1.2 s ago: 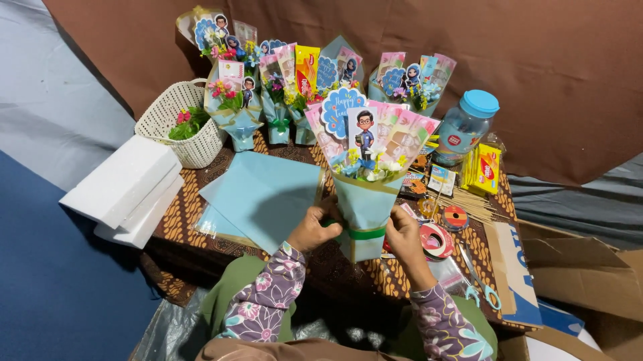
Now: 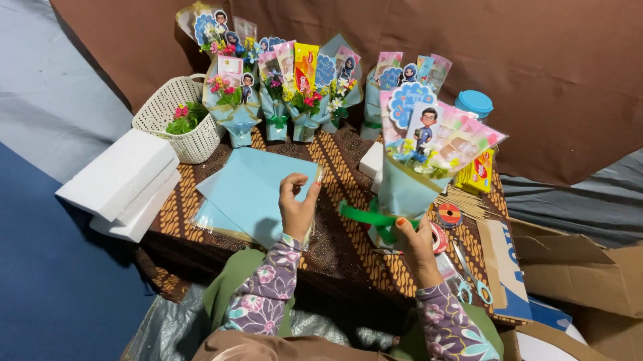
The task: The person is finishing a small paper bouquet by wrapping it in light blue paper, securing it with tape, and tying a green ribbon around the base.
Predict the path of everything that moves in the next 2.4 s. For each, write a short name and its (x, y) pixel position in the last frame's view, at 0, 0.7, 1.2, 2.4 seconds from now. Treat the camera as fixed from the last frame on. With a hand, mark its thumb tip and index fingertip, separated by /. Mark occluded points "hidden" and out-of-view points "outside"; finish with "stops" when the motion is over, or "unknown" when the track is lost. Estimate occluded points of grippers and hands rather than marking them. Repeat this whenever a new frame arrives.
light blue paper bouquet with boy topper: (417, 165) (395, 165) (384, 161) (399, 160)
green ribbon: (374, 218) (372, 223) (357, 207) (361, 210)
left hand: (318, 184)/(306, 181) (366, 206)/(372, 210) (349, 197)/(349, 192) (347, 205)/(345, 184)
right hand: (394, 218)/(401, 208) (369, 217)/(386, 200) (363, 215)/(375, 195) (373, 213)/(381, 199)

